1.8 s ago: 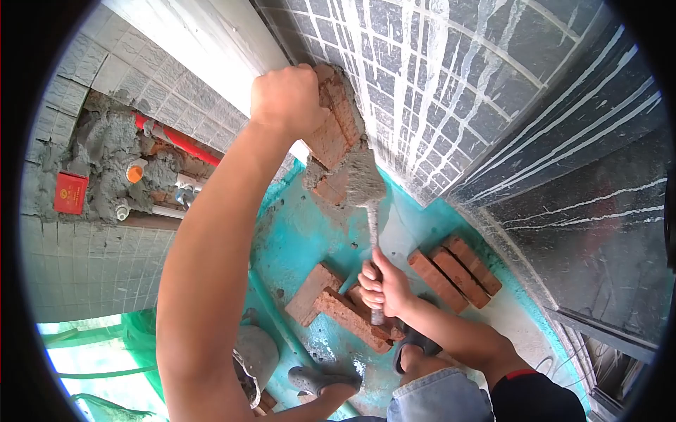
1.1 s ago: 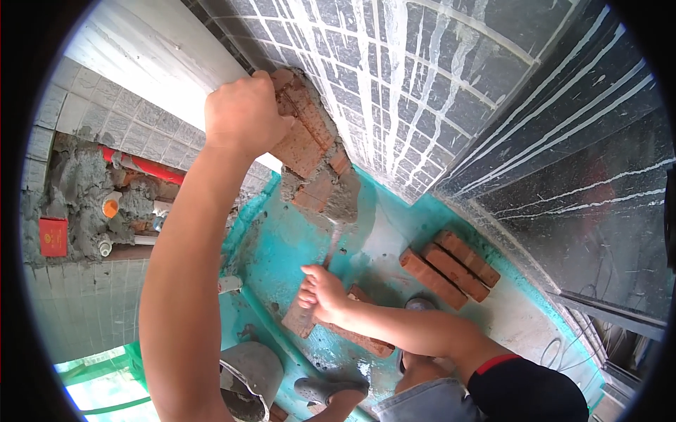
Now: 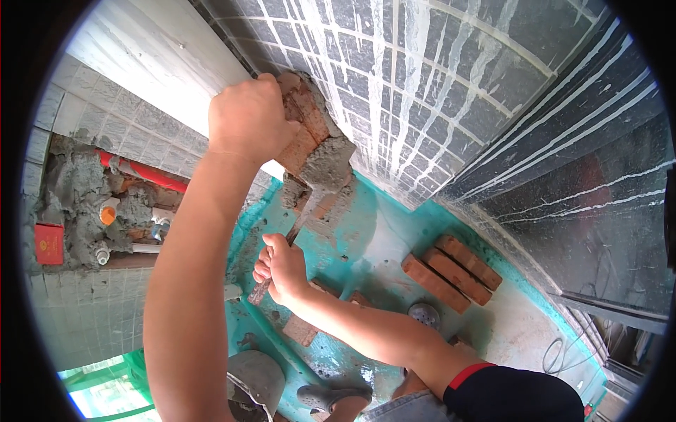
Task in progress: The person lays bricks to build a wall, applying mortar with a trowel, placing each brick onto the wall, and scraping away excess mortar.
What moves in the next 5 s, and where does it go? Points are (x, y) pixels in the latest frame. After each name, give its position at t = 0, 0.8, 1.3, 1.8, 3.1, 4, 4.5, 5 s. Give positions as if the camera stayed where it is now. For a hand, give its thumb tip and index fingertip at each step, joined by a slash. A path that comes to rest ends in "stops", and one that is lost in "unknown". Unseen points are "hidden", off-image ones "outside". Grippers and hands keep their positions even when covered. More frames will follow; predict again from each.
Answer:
long metal brick trowel: (314, 200) (308, 193) (323, 208) (328, 163) (371, 246) (341, 398) (396, 366) (342, 372)
red clay brick: (350, 343) (350, 343) (350, 343) (350, 343) (350, 343) (351, 304) (332, 319) outside
left hand: (289, 125)/(262, 104) (240, 327)/(201, 295) (293, 409)/(269, 396) (350, 410)/(325, 390) (330, 389)/(333, 381) (385, 329)/(356, 337) (356, 349)/(339, 350) outside
right hand: (267, 234)/(278, 257) (257, 235)/(272, 262) (288, 293)/(319, 314) (349, 223)/(368, 261) (430, 284)/(434, 277) (368, 414)/(387, 419) (404, 377)/(427, 386) (372, 383)/(393, 387)

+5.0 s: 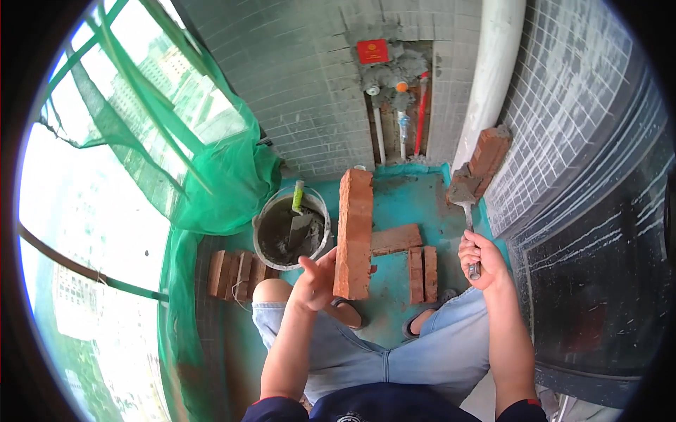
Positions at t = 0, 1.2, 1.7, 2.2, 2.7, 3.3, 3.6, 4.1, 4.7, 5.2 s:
long metal brick trowel: (468, 211) (310, 237) (308, 249) (303, 214) (313, 198) (318, 201) (322, 195) (314, 230) stops
red clay brick: (355, 234) (241, 243) (237, 240) (253, 238) (284, 224) (277, 221) (282, 219) (276, 218) (278, 217) (255, 229)
left hand: (298, 261)/(359, 245) (214, 238)/(225, 236) (207, 237)/(220, 230) (226, 231)/(238, 229) (254, 211)/(267, 216) (243, 210)/(259, 208) (249, 208)/(264, 206) (240, 209)/(256, 206) (242, 210)/(258, 203) (224, 223)/(235, 217)
right hand: (468, 231)/(473, 241) (327, 237)/(330, 235) (326, 242)/(340, 241) (332, 229)/(334, 239) (349, 218)/(354, 209) (359, 226)/(363, 215) (347, 232)/(348, 228) (351, 252)/(352, 241) (353, 259)/(350, 252) (362, 252)/(356, 244)

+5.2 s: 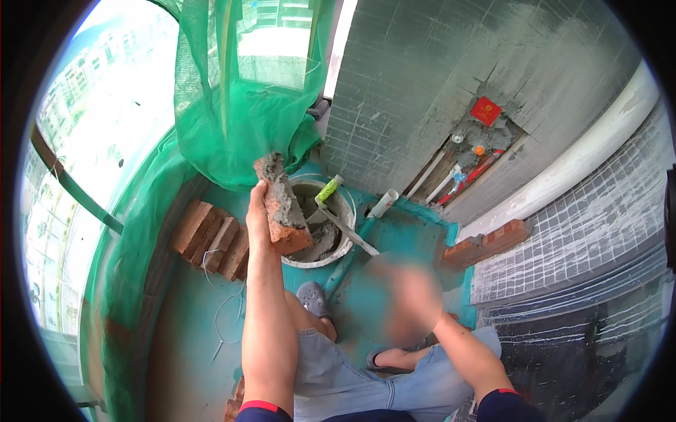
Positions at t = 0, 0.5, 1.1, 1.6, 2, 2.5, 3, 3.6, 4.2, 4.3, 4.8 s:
long metal brick trowel: (351, 234) (320, 244) (344, 243) (373, 230) (385, 227) (371, 227) (382, 220) (376, 185) (357, 235) (362, 258) (362, 246)
red clay brick: (282, 205) (281, 202) (271, 202) (333, 213) (327, 213) (340, 220) (341, 222) (316, 221) (316, 218) (313, 214) (329, 215)
left hand: (260, 182)/(274, 181) (256, 179)/(271, 180) (247, 182)/(263, 183) (315, 186)/(327, 189) (309, 185)/(324, 189) (327, 193)/(342, 199) (327, 197)/(342, 200) (305, 199)/(316, 207) (297, 190)/(316, 192) (292, 188)/(310, 192) (307, 189)/(325, 192)
right hand: (394, 283)/(389, 272) (337, 242)/(339, 242) (377, 256)/(374, 271) (401, 275)/(403, 264) (415, 278)/(418, 269) (393, 279)/(397, 270) (402, 266)/(407, 254) (422, 217)/(425, 207) (405, 289)/(408, 277) (403, 308)/(406, 294) (385, 301)/(387, 287)

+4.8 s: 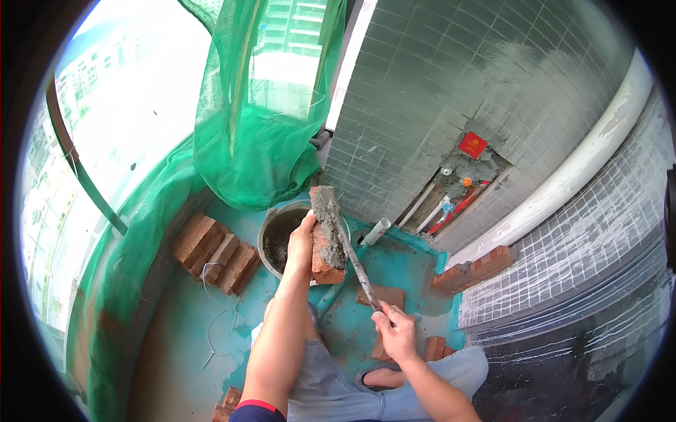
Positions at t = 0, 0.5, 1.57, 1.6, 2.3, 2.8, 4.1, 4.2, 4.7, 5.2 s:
long metal brick trowel: (356, 265) (419, 267) (491, 318) (485, 322) (473, 327) (466, 327) (511, 275) (510, 274) (506, 272) (504, 277)
red clay brick: (327, 235) (339, 257) (470, 293) (470, 286) (466, 249) stops
left hand: (310, 211)/(325, 215) (341, 236)/(357, 244) (492, 291)/(481, 266) (492, 283)/(480, 260) (477, 248)/(477, 240) (480, 251)/(479, 241) (481, 256)/(480, 245) stops
right hand: (375, 315)/(378, 303) (409, 317)/(405, 314) (486, 329)/(475, 334) (482, 329)/(471, 335) (462, 334)/(459, 341) (458, 330)/(454, 338) (507, 303)/(502, 299) (506, 302)/(500, 300) (502, 303)/(496, 304) (501, 311)/(495, 313)

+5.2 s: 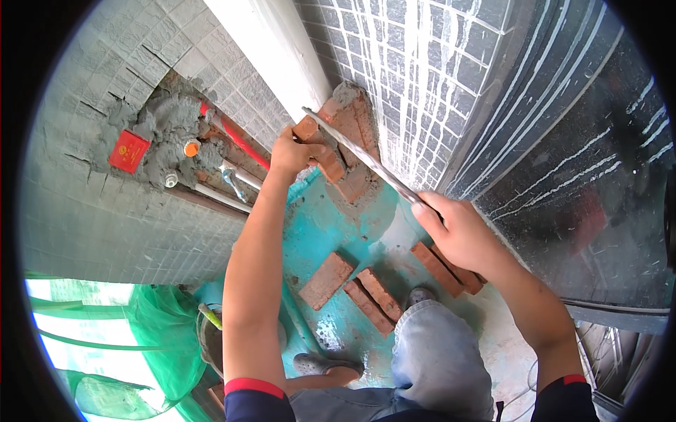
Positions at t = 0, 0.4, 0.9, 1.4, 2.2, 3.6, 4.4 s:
long metal brick trowel: (361, 155) (381, 210) (367, 203) (375, 195) (382, 180) (351, 209) (320, 135)
left hand: (323, 149)/(308, 139) (324, 148)/(310, 136) (321, 148)/(307, 136) (322, 148)/(308, 137) (323, 155)/(302, 135) (336, 367)/(318, 346) (335, 363)/(319, 335)
right hand: (417, 212)/(418, 208) (426, 238)/(437, 238) (412, 237)/(421, 236) (394, 230)/(390, 241) (428, 236)/(408, 247) (370, 238)/(380, 226) (375, 198)/(383, 215)

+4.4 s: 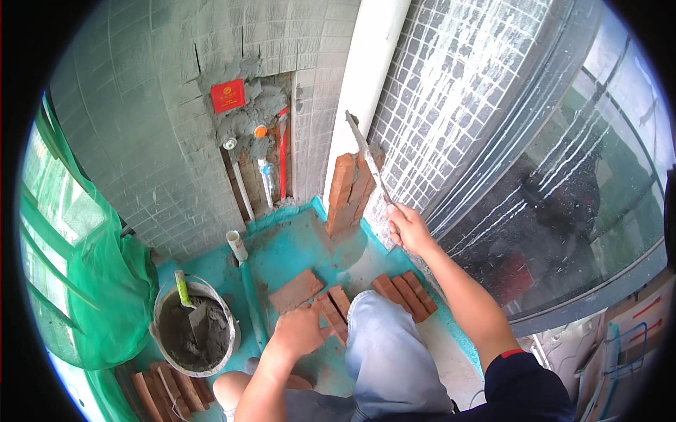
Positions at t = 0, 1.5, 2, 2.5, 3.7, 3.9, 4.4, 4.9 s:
long metal brick trowel: (371, 164) (240, 291) (219, 287) (193, 281) (160, 265) (138, 290) (134, 255) (122, 279)
green-handled trowel: (190, 304) (190, 304) (190, 304) (190, 304) (190, 304) (190, 304) (209, 316) (196, 304)
left hand: (330, 332)/(318, 307) (229, 283)/(248, 267) (193, 282)/(202, 268) (222, 280)/(245, 269) (213, 294)/(217, 291) (188, 307)/(183, 306) (174, 300)/(164, 293) (159, 307)/(147, 302)
right hand: (389, 208)/(389, 222) (261, 364)/(263, 316) (298, 311)/(309, 323) (258, 333)/(260, 322) (241, 305)/(242, 296) (205, 303)/(198, 291) (202, 297)/(200, 294) (213, 304)/(222, 297)

